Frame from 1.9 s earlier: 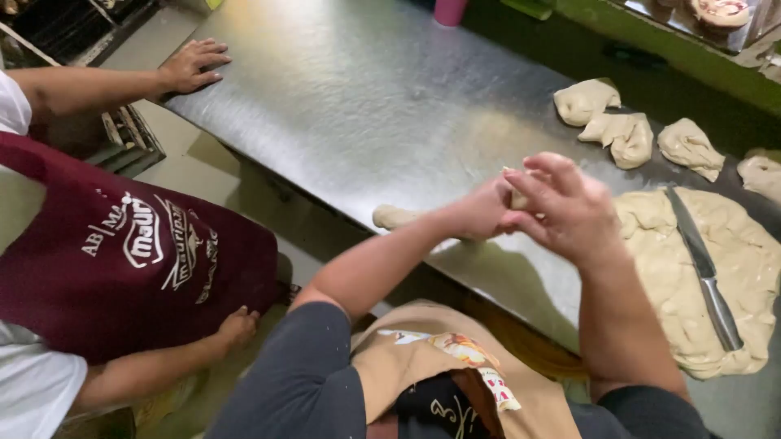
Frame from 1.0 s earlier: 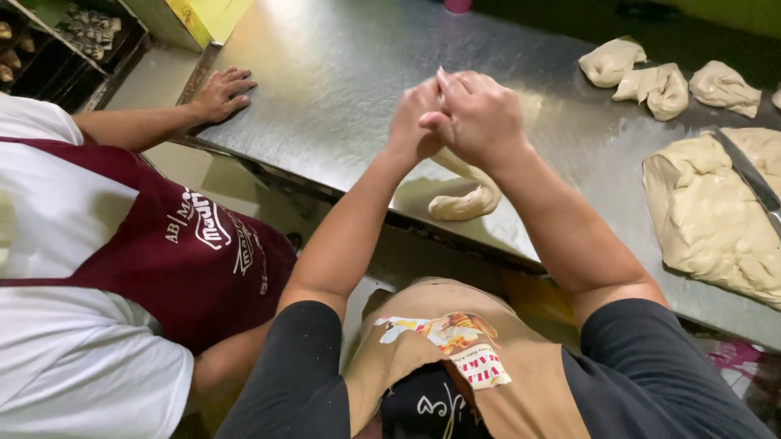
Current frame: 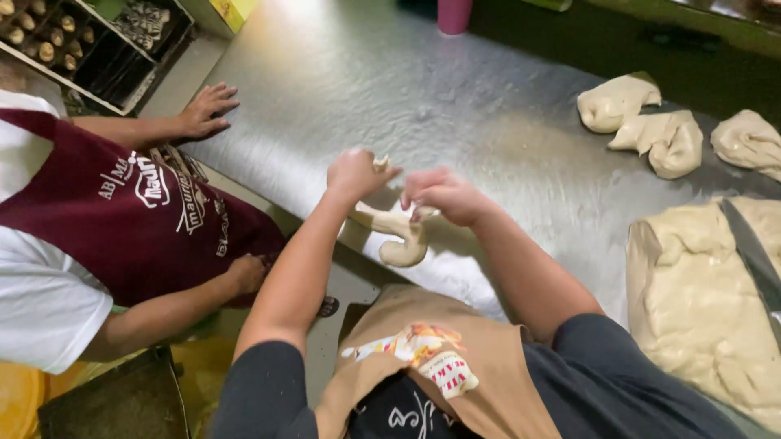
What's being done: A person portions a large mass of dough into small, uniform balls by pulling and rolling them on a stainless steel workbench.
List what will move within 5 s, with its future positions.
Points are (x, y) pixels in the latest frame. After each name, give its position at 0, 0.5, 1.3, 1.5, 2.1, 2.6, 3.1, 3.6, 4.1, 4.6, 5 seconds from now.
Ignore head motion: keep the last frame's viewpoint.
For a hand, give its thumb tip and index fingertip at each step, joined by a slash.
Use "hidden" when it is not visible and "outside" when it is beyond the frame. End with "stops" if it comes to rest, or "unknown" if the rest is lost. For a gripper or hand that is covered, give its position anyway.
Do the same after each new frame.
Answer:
long dough rope: (400, 232) (428, 199) (418, 216) (414, 214) (412, 215) (423, 239) (418, 247) (413, 232) (417, 236) (400, 208) (412, 227)
small dough piece: hidden (513, 207) (545, 324) (557, 366) (585, 155) (407, 107) hidden hidden hidden hidden hidden
left hand: (397, 171)/(371, 170) (519, 245)/(503, 174) (493, 266)/(458, 261) (493, 226)/(472, 222) (500, 220)/(478, 200) (438, 205)/(436, 182) (427, 186)/(426, 204) (417, 185)/(390, 173) (449, 180)/(449, 168) (411, 166)/(397, 171) (415, 185)/(411, 168)
right hand: (415, 202)/(412, 211) (531, 174)/(505, 193) (492, 360)/(486, 342) (561, 325)/(548, 342) (567, 162)/(622, 144) (443, 196)/(431, 179) (414, 185)/(439, 195) (406, 133)/(412, 88) (451, 174)/(433, 162) (387, 268)/(393, 262) (416, 164)/(404, 158)

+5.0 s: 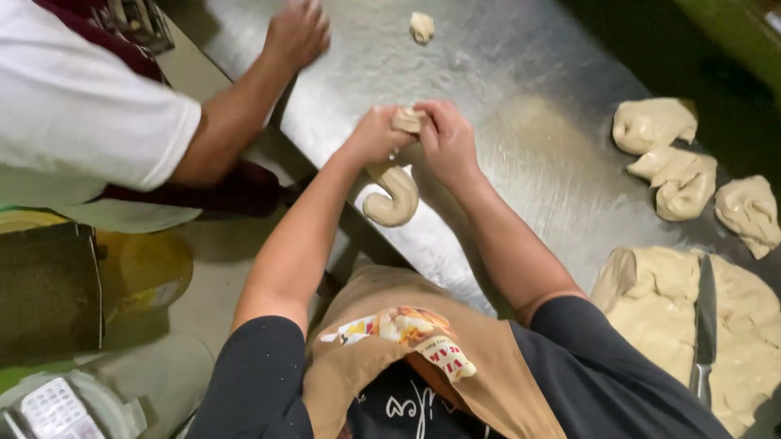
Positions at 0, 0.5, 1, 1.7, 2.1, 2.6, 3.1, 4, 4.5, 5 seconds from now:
long dough rope: (395, 185) (386, 184) (394, 201) (379, 199) (379, 172) (396, 209) (374, 202) (380, 198) (376, 193) (368, 195)
left hand: (413, 140)/(414, 119) (403, 125)/(382, 121) (408, 151)/(404, 144) (394, 171)/(402, 162) (395, 133)/(381, 132) (420, 158)/(412, 160) (392, 181)/(382, 109) (412, 159)/(395, 94) (404, 147)/(392, 142) (410, 170)/(407, 166)
right hand: (424, 119)/(412, 107) (381, 179)/(383, 181) (387, 115)/(392, 134) (398, 152)/(386, 137) (367, 208)/(371, 211) (397, 134)/(401, 141) (417, 145)/(411, 131) (401, 148)/(404, 158) (396, 228)/(397, 226) (418, 164)/(409, 143)

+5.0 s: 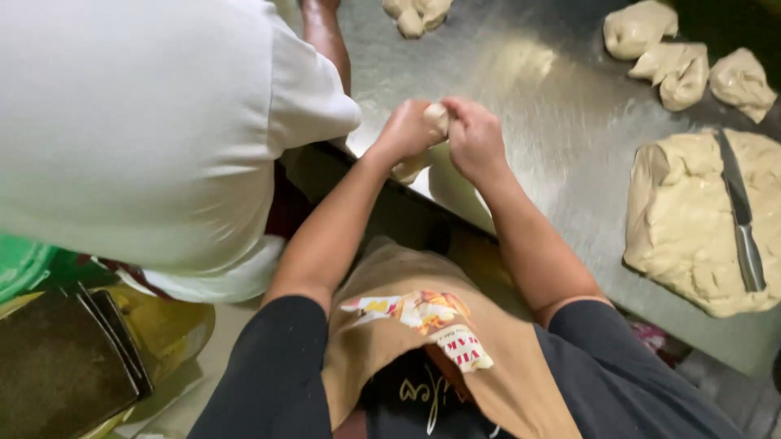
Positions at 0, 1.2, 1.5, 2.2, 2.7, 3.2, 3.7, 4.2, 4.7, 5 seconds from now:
long dough rope: (412, 165) (433, 124) (429, 142) (428, 112) (425, 121) (421, 130) (417, 143) (413, 155) (409, 165) (385, 201)
left hand: (441, 132)/(435, 130) (440, 131)/(423, 123) (439, 138)/(422, 76) (473, 113)/(416, 109) (443, 132)/(433, 134) (430, 135)/(408, 83) (425, 115)/(416, 129) (449, 154)/(416, 101) (406, 145)/(396, 147) (398, 199)/(378, 207)
right hand: (457, 119)/(442, 102) (466, 142)/(457, 158) (444, 108)/(435, 108) (514, 85)/(522, 56) (439, 99)/(434, 117) (452, 87)/(445, 75) (428, 125)/(433, 135) (438, 131)/(433, 135) (412, 218)/(411, 219) (466, 97)/(466, 66)

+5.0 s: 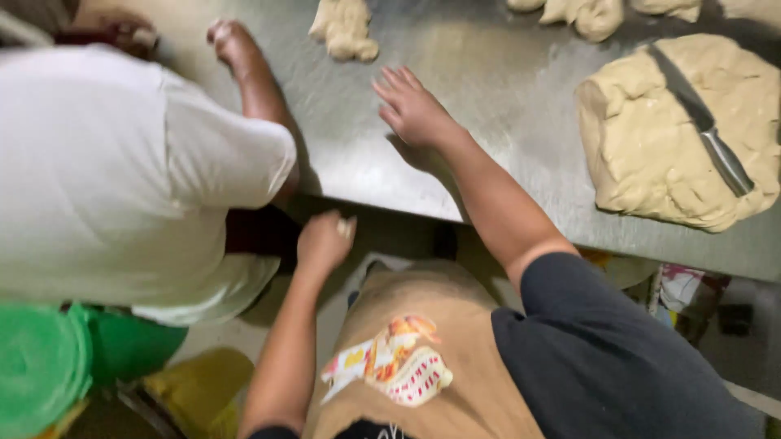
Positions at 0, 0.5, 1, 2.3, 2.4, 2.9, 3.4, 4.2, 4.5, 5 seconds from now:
folded dough strip: (586, 15) outside (477, 129) (456, 119) (455, 130) (428, 157) (421, 168) (411, 184) (400, 189) (396, 178)
left hand: (355, 221)/(339, 234) (368, 219)/(365, 226) (436, 144)/(418, 110) (396, 155)/(393, 143) (368, 169)/(385, 166) (499, 168)/(487, 95) (445, 99)/(442, 100) (421, 137)/(375, 76) (410, 140)/(400, 135) (410, 149)/(368, 90)
right hand: (381, 109)/(373, 81) outside (528, 155)/(535, 107) (483, 153)/(501, 113) (516, 170)/(519, 140) (479, 167)/(485, 150) (434, 105)/(441, 67) (393, 131)/(388, 128) (388, 116)/(403, 121) (400, 110)/(385, 89)

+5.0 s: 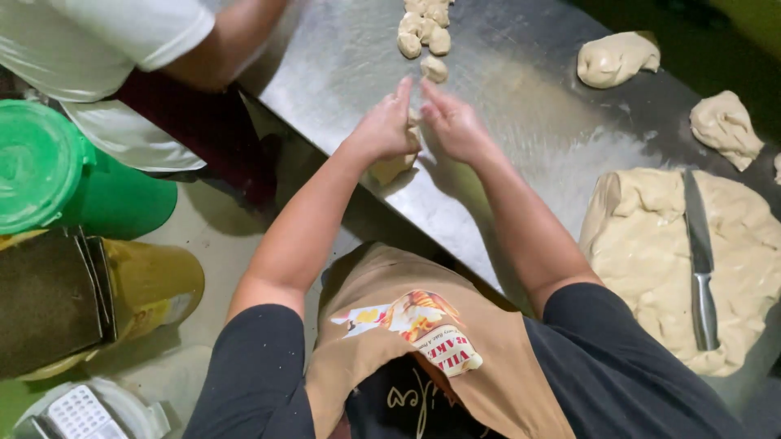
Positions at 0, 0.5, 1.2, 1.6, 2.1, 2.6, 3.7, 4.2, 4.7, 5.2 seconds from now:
folded dough strip: (393, 165) (370, 151) (376, 158) (380, 162) (383, 173) (369, 175) (376, 178) (373, 177) (379, 157) (385, 136)
left hand: (419, 146)/(409, 76) (420, 133)/(411, 142) (423, 124)/(418, 126) (417, 132)/(362, 95) (390, 127)/(379, 128) (395, 142)/(367, 75) (386, 136)/(380, 139) (397, 150)/(374, 116) (397, 133)/(401, 135) (384, 143)/(358, 87)
right hand: (424, 105)/(422, 82) (420, 124)/(432, 154) (389, 97)/(415, 123) (385, 77)/(386, 29) (366, 98)/(394, 124) (380, 121)/(373, 118) (365, 101)/(376, 121) (396, 105)/(402, 68) (369, 100)/(393, 130) (384, 117)/(379, 125)

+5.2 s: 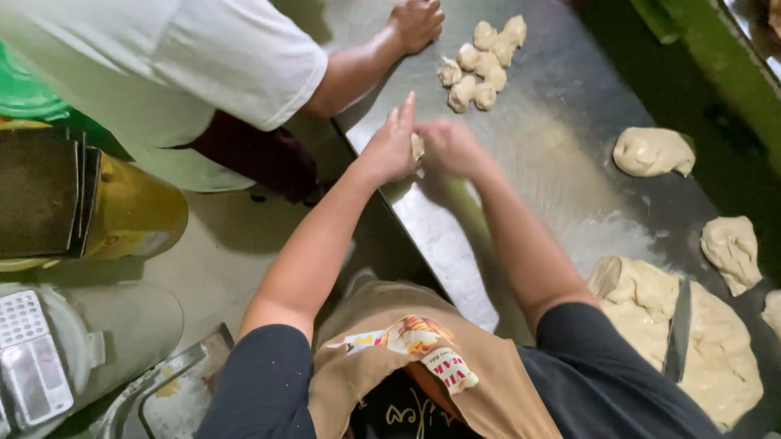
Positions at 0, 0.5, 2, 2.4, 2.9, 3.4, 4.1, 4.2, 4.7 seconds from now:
folded dough strip: (415, 149) hidden (412, 182) (409, 184) (405, 186) (385, 172) (342, 199) (333, 204) (302, 223)
small dough piece: hidden hidden hidden hidden hidden hidden hidden (371, 227) (431, 107)
left hand: (411, 155)/(405, 93) (428, 151)/(426, 159) (413, 205)/(417, 191) (388, 192)/(384, 189) (405, 203)/(407, 200) (401, 184)/(373, 170) (390, 186)/(385, 189) (383, 165)/(378, 171) (333, 223)/(302, 226)
right hand: (420, 131)/(412, 136) (412, 137)/(424, 164) (430, 183)/(416, 171) (330, 254)/(341, 269) (423, 189)/(411, 173) (359, 261)/(354, 257) (377, 169)/(388, 187) (349, 205)/(353, 227) (604, 174)/(660, 123)

